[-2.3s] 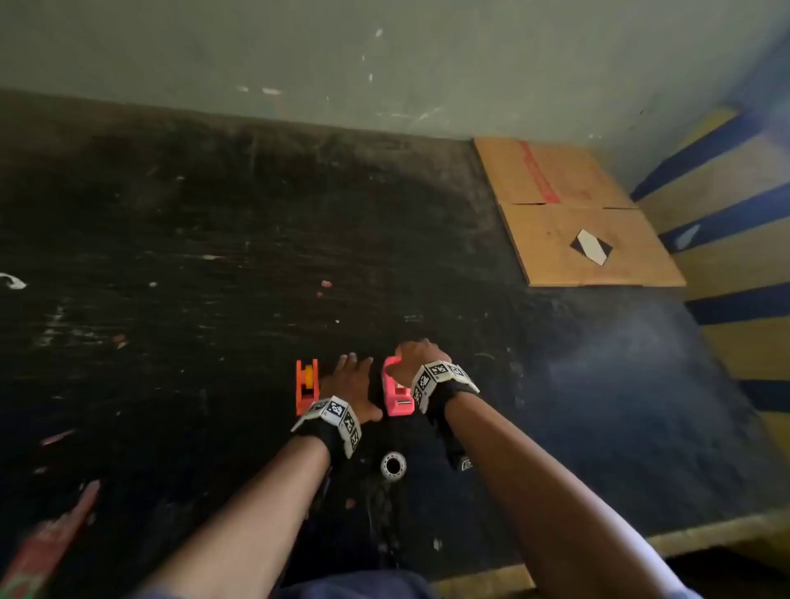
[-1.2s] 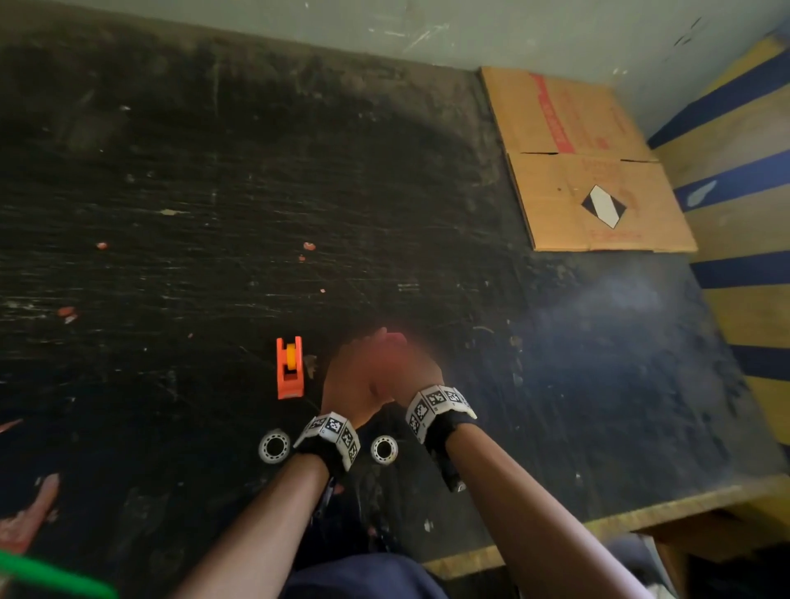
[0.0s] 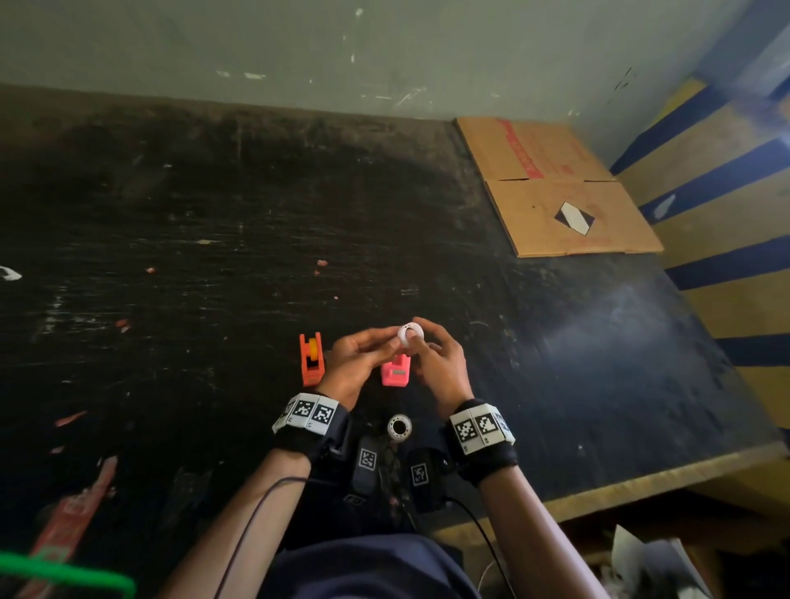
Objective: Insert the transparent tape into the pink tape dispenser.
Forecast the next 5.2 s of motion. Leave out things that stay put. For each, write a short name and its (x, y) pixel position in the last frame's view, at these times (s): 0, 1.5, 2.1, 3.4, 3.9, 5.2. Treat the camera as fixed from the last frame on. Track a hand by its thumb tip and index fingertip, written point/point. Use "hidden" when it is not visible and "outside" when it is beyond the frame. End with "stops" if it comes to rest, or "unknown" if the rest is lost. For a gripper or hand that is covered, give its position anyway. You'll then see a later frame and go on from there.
transparent tape roll: (399, 427) (401, 401) (393, 384) (395, 364) (388, 358) (401, 348)
empty white tape core: (411, 333) hidden hidden (428, 426) stops
left hand: (398, 344)/(401, 332) (377, 376)/(377, 367) (385, 382)/(385, 371) (384, 360)/(388, 350) (385, 357)/(380, 353) (391, 390)/(375, 329)
right hand: (412, 331)/(414, 320) (395, 413)/(408, 373) (389, 400)/(399, 350) (394, 374)/(403, 348) (394, 363)/(397, 348) (402, 345)/(408, 345)

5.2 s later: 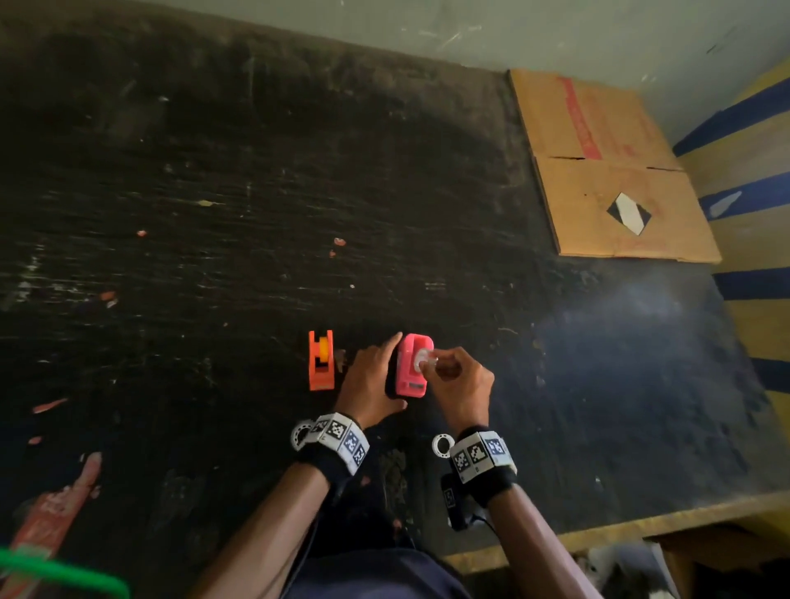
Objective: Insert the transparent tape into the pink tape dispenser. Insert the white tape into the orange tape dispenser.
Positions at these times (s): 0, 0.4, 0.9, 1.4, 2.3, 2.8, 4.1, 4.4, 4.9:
yellow tape roll: (323, 350) (323, 350) (323, 350) (323, 350) (323, 350) (323, 350) (331, 345) (339, 349) (318, 405)
orange dispenser half with hub: (327, 362) (327, 362) (327, 362) (327, 362) (327, 362) (327, 362) (325, 359) (334, 366) (317, 431)
orange dispenser side cover: (312, 361) (312, 361) (312, 361) (312, 361) (312, 361) (312, 361) (308, 357) (311, 367) (278, 457)
left hand: (405, 406)/(395, 334) (414, 396)/(405, 330) (413, 394)/(401, 330) (414, 396)/(401, 330) (415, 395)/(400, 329) (416, 397)/(399, 329) (319, 374)/(311, 339) (329, 382)/(318, 334) (306, 445)/(304, 382)
right hand: (424, 361)/(432, 361) (418, 358)/(423, 354) (416, 360)/(420, 360) (416, 342)/(419, 347) (422, 368)/(423, 365) (418, 404)/(416, 396) (338, 367)/(334, 336) (344, 381)/(351, 339) (325, 438)/(323, 379)

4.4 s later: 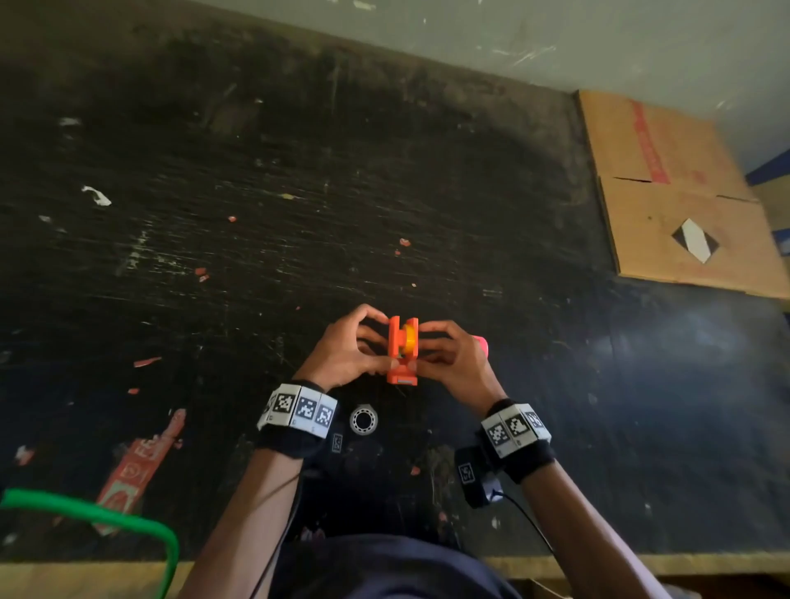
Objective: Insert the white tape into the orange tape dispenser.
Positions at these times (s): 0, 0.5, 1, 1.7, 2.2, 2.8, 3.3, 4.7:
white tape roll: (363, 420) (363, 420) (363, 420) (363, 420) (363, 420) (369, 419) (369, 415) (400, 402)
yellow tape roll: (409, 340) (388, 387) (398, 387) (395, 393) (380, 406) (389, 446) stops
orange dispenser half with hub: (409, 353) (391, 403) (401, 402) (396, 409) (423, 413) (445, 408) (420, 426) (404, 427)
orange dispenser side cover: (394, 350) (373, 421) (315, 415) (335, 460) stops
left hand: (399, 369)/(390, 324) (377, 424)/(378, 366) (321, 418)/(317, 370) (392, 411)/(392, 385) (385, 430)/(381, 402) (387, 440)/(393, 393) (376, 430)/(379, 406) (423, 433)/(405, 391)
right hand: (409, 370)/(419, 332) (392, 420)/(393, 366) (401, 420)/(406, 373) (398, 427)/(400, 371) (422, 430)/(430, 382) (447, 428)/(457, 388) (418, 443)/(425, 395) (409, 441)/(416, 379)

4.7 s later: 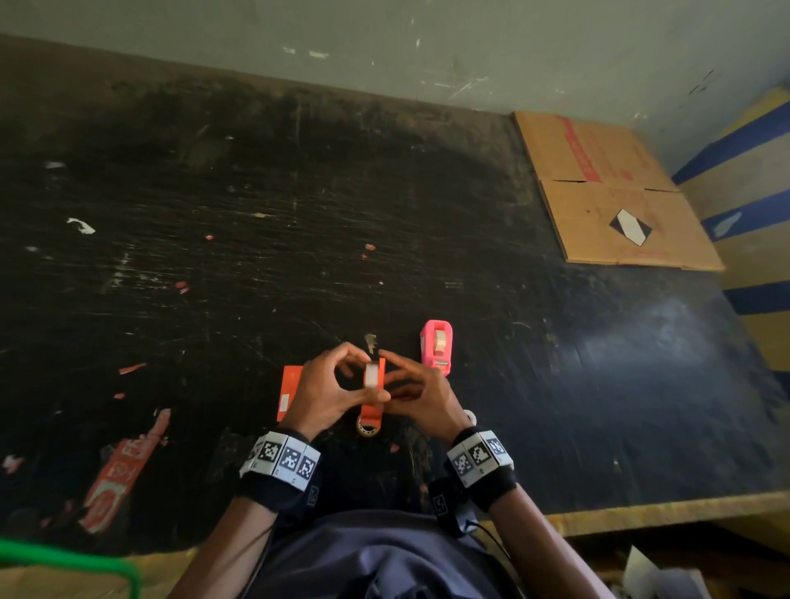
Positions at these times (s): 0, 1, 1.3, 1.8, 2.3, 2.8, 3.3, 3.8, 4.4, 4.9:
white tape roll: (372, 377) (382, 381) (383, 383) (385, 380) (380, 379) (379, 376) (366, 355) (353, 337) stops
orange dispenser half with hub: (375, 396) (385, 395) (384, 397) (386, 395) (379, 394) (378, 391) (364, 365) (353, 339) stops
orange dispenser side cover: (289, 392) (343, 388) (362, 388) (366, 389) (365, 390) (365, 385) (350, 357) (340, 330) stops
left hand: (390, 393)/(372, 361) (346, 405)/(341, 364) (365, 407)/(363, 360) (366, 404)/(366, 357) (369, 405)/(368, 358) (365, 402)/(365, 362) (355, 377)/(356, 334) (348, 352)/(346, 316) stops
right hand: (380, 406)/(383, 352) (383, 408)/(388, 358) (385, 410)/(387, 358) (387, 407)/(389, 355) (381, 407)/(384, 354) (387, 405)/(384, 360) (372, 381)/(367, 336) (365, 347)/(362, 316) (359, 318)/(354, 318) (358, 319)/(353, 322)

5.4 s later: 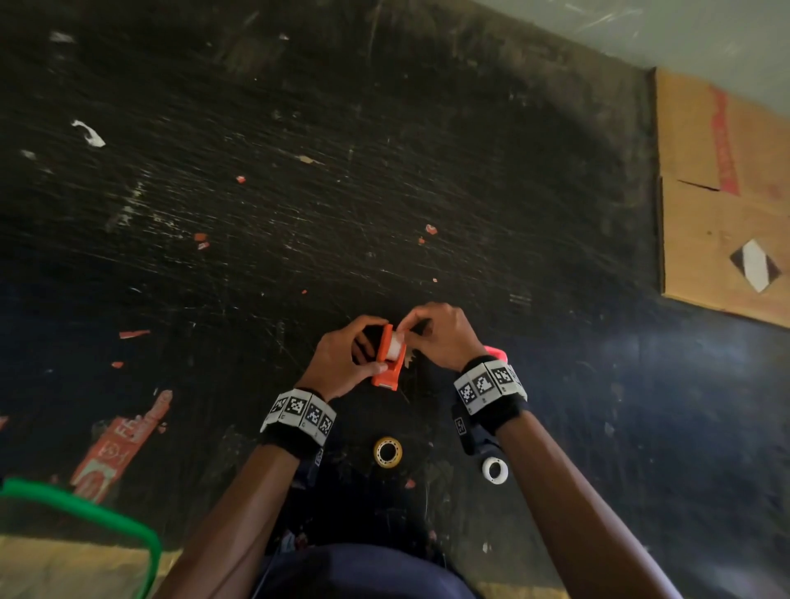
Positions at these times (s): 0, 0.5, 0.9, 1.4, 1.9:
right hand: (400, 335)/(398, 332) (401, 360)/(398, 358) (392, 384)/(392, 379) (385, 396)/(379, 393) (411, 383)/(407, 377)

